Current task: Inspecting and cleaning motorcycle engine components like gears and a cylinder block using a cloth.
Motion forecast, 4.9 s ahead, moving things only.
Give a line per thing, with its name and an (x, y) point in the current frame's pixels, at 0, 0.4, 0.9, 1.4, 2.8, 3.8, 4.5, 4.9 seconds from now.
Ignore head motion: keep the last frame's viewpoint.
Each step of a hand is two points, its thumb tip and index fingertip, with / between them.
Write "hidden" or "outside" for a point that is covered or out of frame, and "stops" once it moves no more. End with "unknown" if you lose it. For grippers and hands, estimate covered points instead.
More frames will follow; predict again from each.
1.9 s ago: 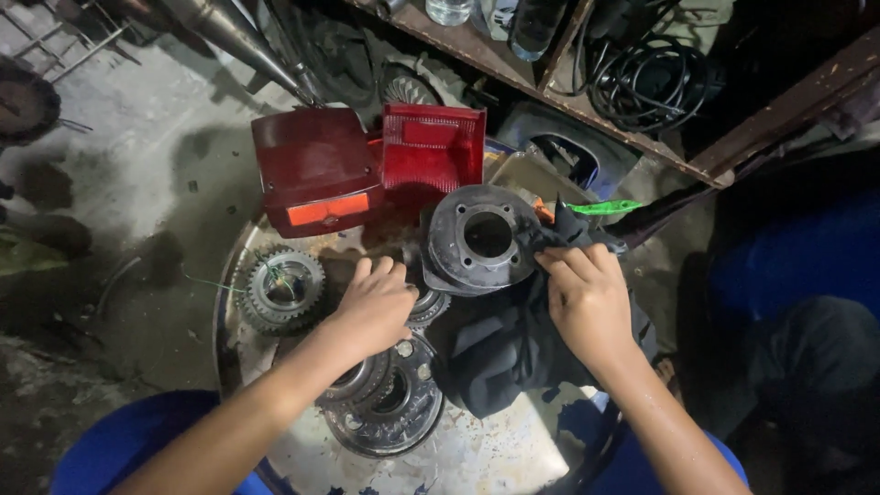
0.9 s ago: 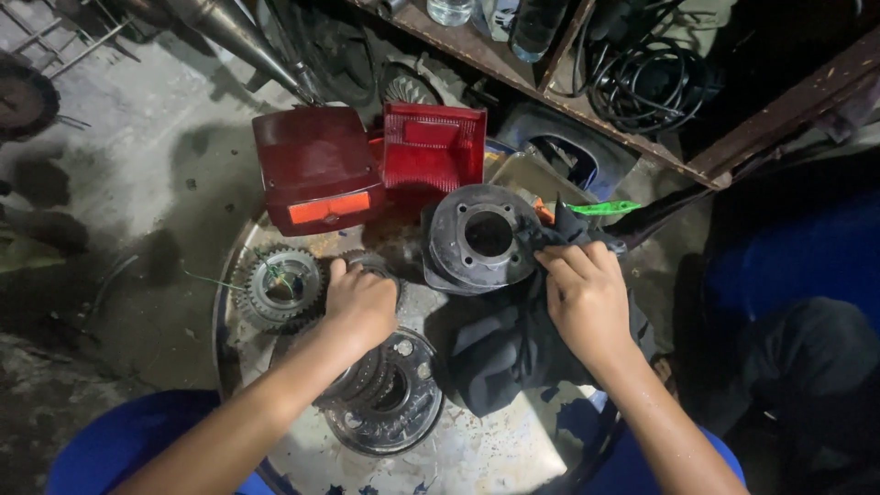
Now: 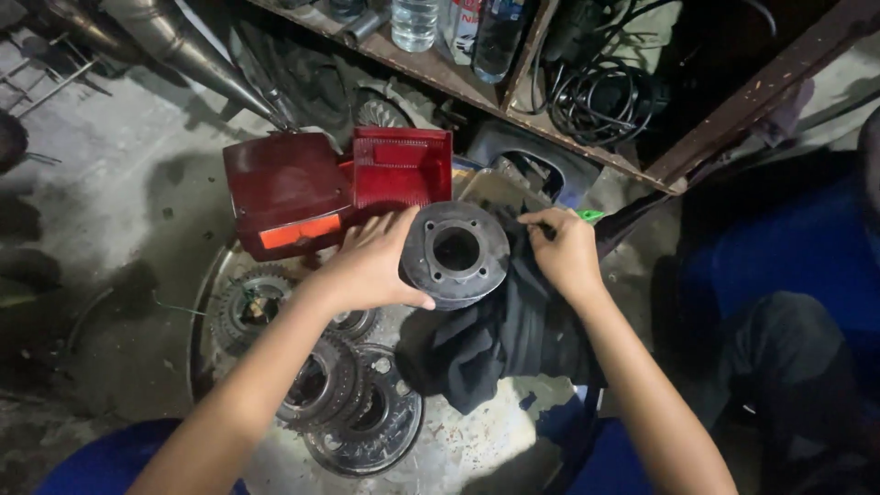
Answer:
grey metal cylinder block: (455, 254) (456, 252) (445, 270) (438, 298) (431, 298) stops
black cloth: (509, 319) (508, 323) (511, 328) (519, 335) (510, 325) (503, 317) stops
left hand: (434, 310)/(415, 206) (424, 314)/(400, 198) (416, 337)/(396, 222) (408, 363)/(394, 240) (361, 321)/(372, 290) (364, 316)/(374, 283) (339, 314)/(395, 294) (347, 307)/(335, 313)
right hand: (533, 229)/(521, 223) (513, 238)/(498, 228) (508, 248)/(490, 242) (507, 278)/(488, 269) (467, 277)/(440, 273) (479, 278)/(459, 261) (486, 277)/(457, 256) (493, 278)/(456, 258)

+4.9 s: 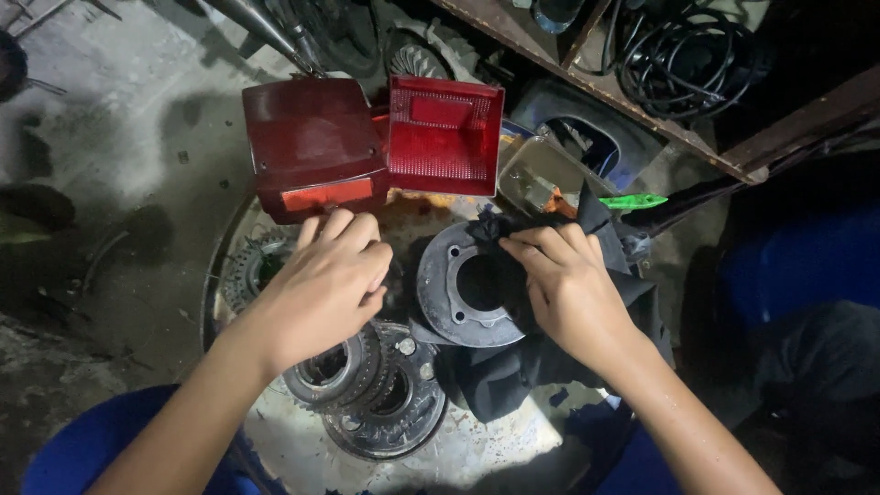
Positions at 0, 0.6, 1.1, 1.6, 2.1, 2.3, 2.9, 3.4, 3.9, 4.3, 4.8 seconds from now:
left hand: (375, 288)/(362, 294) (386, 299)/(389, 260) (387, 310)/(384, 275) (386, 306)/(387, 280) (386, 306)/(390, 281) (386, 305)/(392, 280) (387, 305)/(391, 283) (378, 297)/(390, 278) (384, 306)/(395, 280) stops
right hand: (543, 268)/(503, 242) (532, 270)/(506, 251) (533, 266)/(503, 243) (469, 284)/(437, 271) (473, 328)/(454, 324) (475, 287)/(461, 278) (491, 255)/(467, 245) (440, 337)/(420, 333) (503, 260)/(485, 255) (537, 278)/(523, 277) (535, 321)/(513, 320)

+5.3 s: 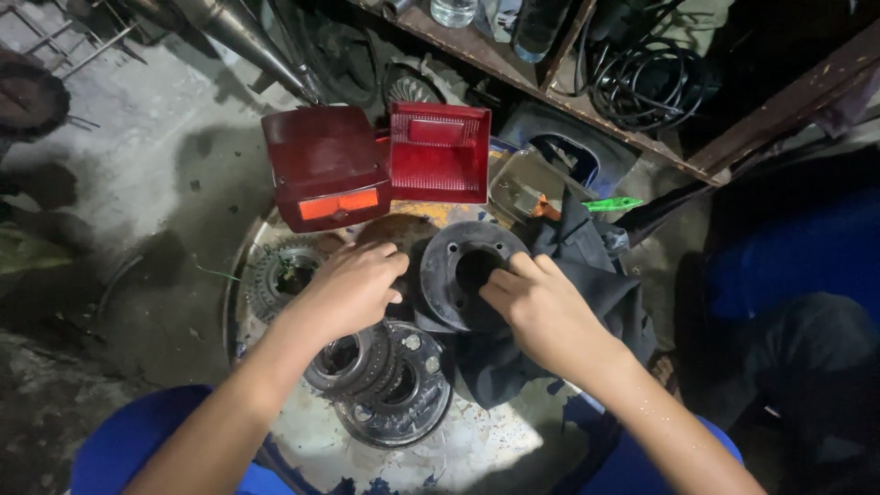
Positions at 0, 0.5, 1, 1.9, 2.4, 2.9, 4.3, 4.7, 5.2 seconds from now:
left hand: (391, 301)/(399, 279) (390, 300)/(395, 281) (390, 300)/(393, 286) (392, 299)/(398, 277) (392, 300)/(398, 278) (392, 298)/(399, 278) (389, 282)/(404, 262) (393, 293)/(403, 273) (399, 311)/(391, 287)
right hand: (504, 301)/(497, 307) (545, 314)/(492, 290) (545, 318)/(514, 294) (528, 310)/(523, 308) (553, 279)/(557, 269) (548, 311)/(542, 296) (541, 323)/(542, 313) (547, 311)/(545, 305) (545, 299)/(545, 291)

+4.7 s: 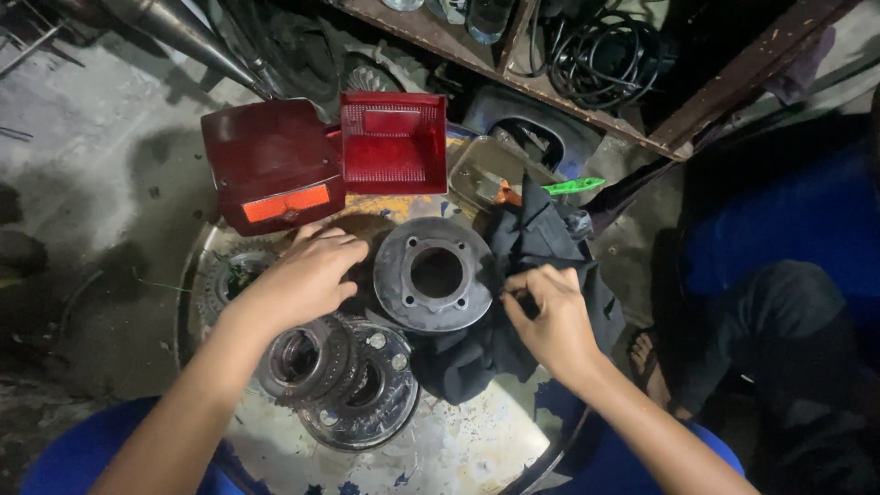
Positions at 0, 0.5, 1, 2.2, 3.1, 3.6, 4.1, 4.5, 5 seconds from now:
left hand: (350, 291)/(361, 269) (358, 310)/(348, 285) (367, 314)/(351, 292) (382, 319)/(367, 304) (382, 316)/(371, 291) (379, 319)/(369, 294) (382, 316)/(372, 295) (383, 318)/(373, 292) (385, 319)/(375, 288)
right hand: (510, 299)/(507, 293) (507, 287)/(505, 279) (483, 313)/(487, 317) (508, 271)/(510, 280) (507, 280)/(509, 289) (472, 325)/(472, 326) (495, 288)/(507, 296) (475, 333)/(469, 327) (495, 325)/(480, 312)

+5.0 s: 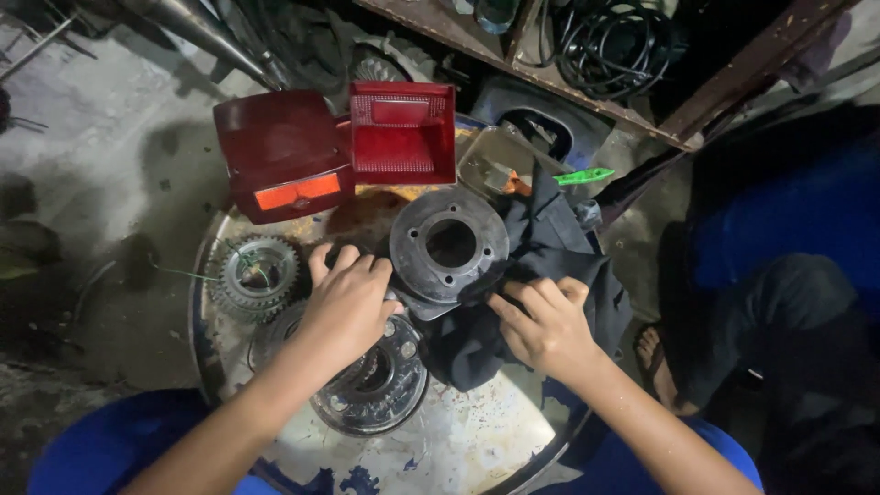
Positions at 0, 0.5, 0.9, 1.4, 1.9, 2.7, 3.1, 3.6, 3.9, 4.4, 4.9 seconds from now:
left hand: (394, 305)/(384, 274) (392, 305)/(384, 275) (395, 305)/(381, 288) (400, 309)/(383, 288) (398, 308)/(385, 282) (398, 307)/(385, 286) (406, 310)/(390, 287) (410, 309)/(392, 292) (411, 309)/(394, 291) (412, 307)/(397, 289) (399, 304)/(386, 280)
right hand: (504, 309)/(489, 297) (523, 305)/(496, 294) (513, 333)/(495, 295) (513, 318)/(504, 280) (527, 302)/(508, 266) (524, 317)/(500, 287) (518, 302)/(505, 271) (509, 323)/(493, 295) (507, 324)/(496, 292) (508, 323)/(495, 284) (538, 291)/(509, 254)

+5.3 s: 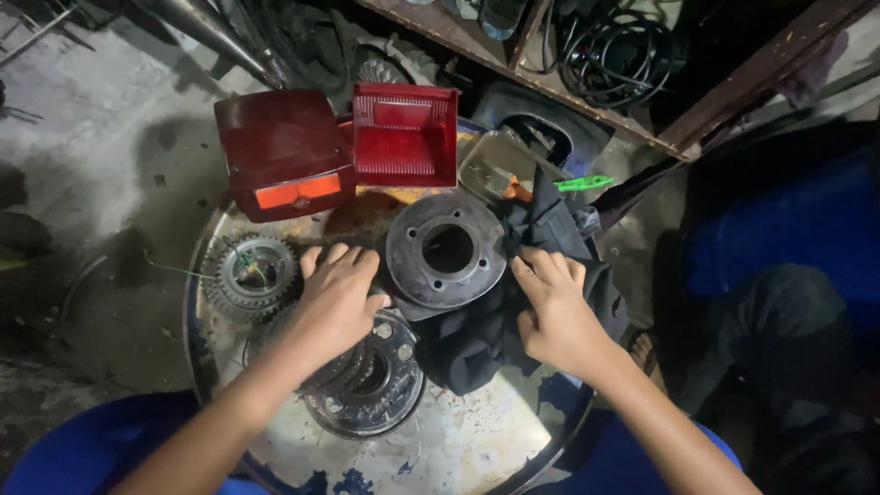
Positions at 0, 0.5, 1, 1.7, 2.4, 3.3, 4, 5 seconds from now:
left hand: (379, 302)/(372, 279) (379, 296)/(370, 282) (381, 295)/(371, 268) (356, 291)/(343, 239) (350, 288)/(344, 240) (349, 287)/(344, 257) (353, 289)/(355, 259) (355, 288)/(359, 260)
right hand: (536, 316)/(511, 264) (536, 302)/(512, 254) (538, 302)/(518, 254) (507, 290)/(490, 244) (485, 275)/(491, 280) (465, 295)/(478, 295) (487, 268)/(493, 276) (486, 270)/(493, 278)

